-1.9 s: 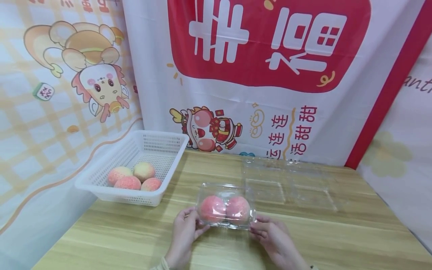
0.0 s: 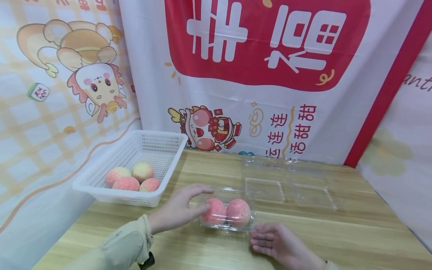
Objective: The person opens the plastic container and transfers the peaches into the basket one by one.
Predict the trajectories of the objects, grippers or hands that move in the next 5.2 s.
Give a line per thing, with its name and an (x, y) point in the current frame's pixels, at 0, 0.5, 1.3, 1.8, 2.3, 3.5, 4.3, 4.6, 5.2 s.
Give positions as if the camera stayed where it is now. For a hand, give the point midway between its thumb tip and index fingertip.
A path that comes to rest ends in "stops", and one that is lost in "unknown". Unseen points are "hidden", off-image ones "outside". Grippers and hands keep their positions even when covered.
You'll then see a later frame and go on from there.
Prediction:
left hand: (211, 200) (220, 216) (221, 211) (221, 211) (221, 211) (223, 208) (223, 208) (220, 209) (219, 204)
right hand: (253, 230) (246, 232) (244, 226) (245, 225) (245, 225) (240, 223) (231, 223) stops

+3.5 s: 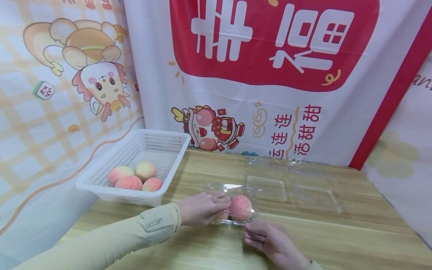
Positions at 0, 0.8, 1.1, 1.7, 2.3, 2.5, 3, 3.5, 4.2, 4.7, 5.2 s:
clear plastic clamshell container: (230, 206) (230, 207) (230, 207) (228, 206) (227, 204) (227, 204) (227, 202) (226, 200) stops
left hand: (225, 209) (226, 209) (223, 210) (222, 204) (222, 191) (222, 192) (223, 189) (222, 184) (223, 168) (214, 180) (211, 189)
right hand: (243, 225) (234, 224) (234, 224) (234, 225) (233, 224) (237, 222) (239, 223) (245, 219) stops

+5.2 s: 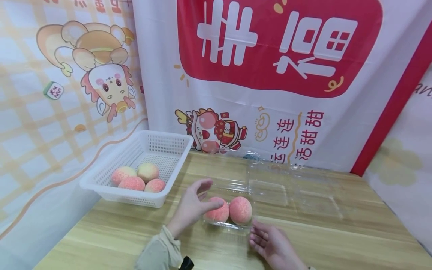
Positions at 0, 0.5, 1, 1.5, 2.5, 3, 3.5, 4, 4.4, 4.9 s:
pink and yellow peach: (217, 210) (217, 210) (218, 211) (218, 210) (218, 210) (218, 208) (218, 197) (215, 193) (215, 193) (214, 189)
left hand: (215, 191) (218, 197) (220, 202) (221, 207) (222, 209) (221, 205) (219, 191) (215, 186) (214, 185) (212, 182)

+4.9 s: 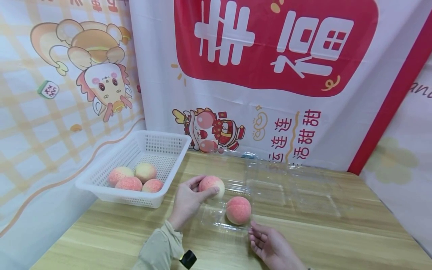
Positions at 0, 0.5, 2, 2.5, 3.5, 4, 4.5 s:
pink and yellow peach: (211, 188) (208, 183) (157, 165) (159, 167) (160, 170) stops
left hand: (210, 181) (205, 176) (158, 159) (160, 165) (166, 162) (163, 159) (179, 149)

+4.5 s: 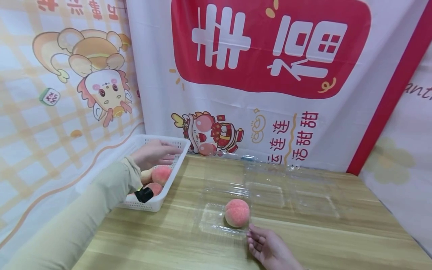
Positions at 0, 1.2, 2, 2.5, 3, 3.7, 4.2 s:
left hand: (178, 151) (218, 190) (232, 202) (233, 205) (233, 209) stops

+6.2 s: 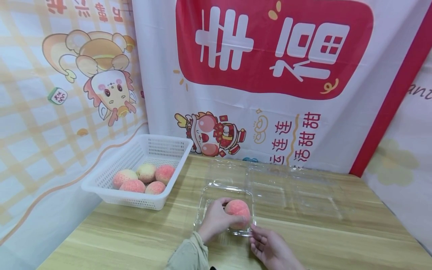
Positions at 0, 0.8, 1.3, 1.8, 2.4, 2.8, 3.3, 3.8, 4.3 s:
pink and yellow peach: (237, 213) (236, 211) (236, 208) (234, 204) (229, 194) (227, 187) (222, 180) (211, 177) (195, 173)
left hand: (237, 209) (235, 206) (236, 204) (234, 200) (228, 189) (226, 182) (220, 174) (209, 171) (192, 167)

